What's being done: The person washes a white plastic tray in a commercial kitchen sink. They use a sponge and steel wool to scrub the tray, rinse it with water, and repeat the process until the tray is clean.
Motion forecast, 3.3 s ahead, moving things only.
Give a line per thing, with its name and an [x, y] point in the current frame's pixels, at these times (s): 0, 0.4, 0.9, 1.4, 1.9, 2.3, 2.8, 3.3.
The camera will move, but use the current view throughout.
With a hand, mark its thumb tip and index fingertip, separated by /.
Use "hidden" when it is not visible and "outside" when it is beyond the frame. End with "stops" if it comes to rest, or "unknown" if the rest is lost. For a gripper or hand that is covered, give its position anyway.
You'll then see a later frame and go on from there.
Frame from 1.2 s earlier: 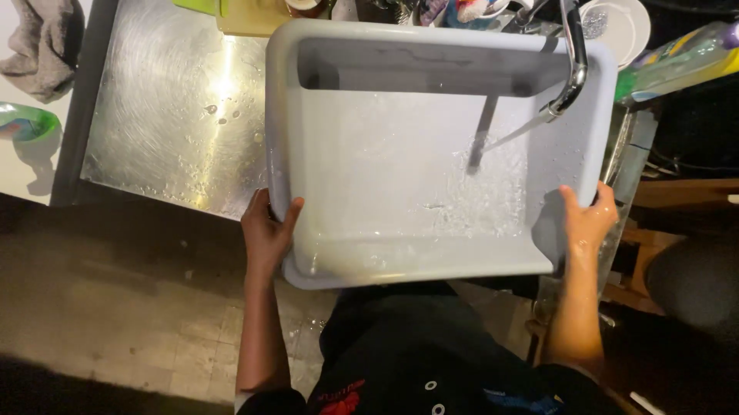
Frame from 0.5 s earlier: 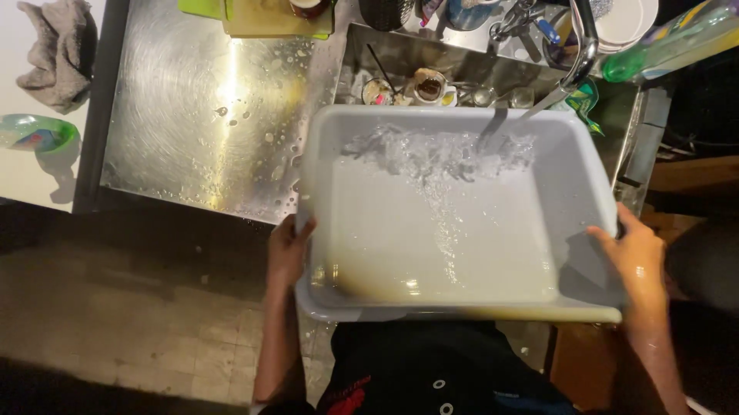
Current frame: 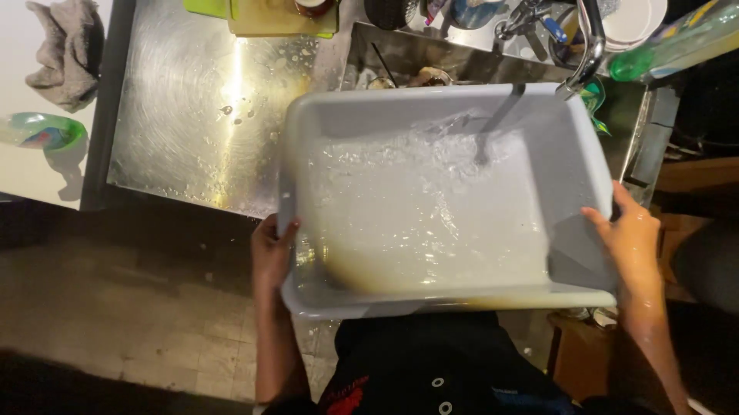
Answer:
gray plastic tub: [441, 204] [364, 169] [485, 78] [586, 73] [242, 205] [217, 192] [197, 149] [192, 129]
left hand: [297, 221]/[294, 223] [263, 232]/[240, 209] outside outside outside [157, 323]/[137, 333] [202, 269]/[190, 281] [192, 257]/[169, 273]
right hand: [589, 208]/[605, 178] [495, 167]/[514, 152] [438, 133]/[445, 126] [434, 131]/[438, 127] [392, 130]/[404, 121] [318, 81]/[332, 55] [284, 38]/[277, 10] [507, 110]/[507, 121]

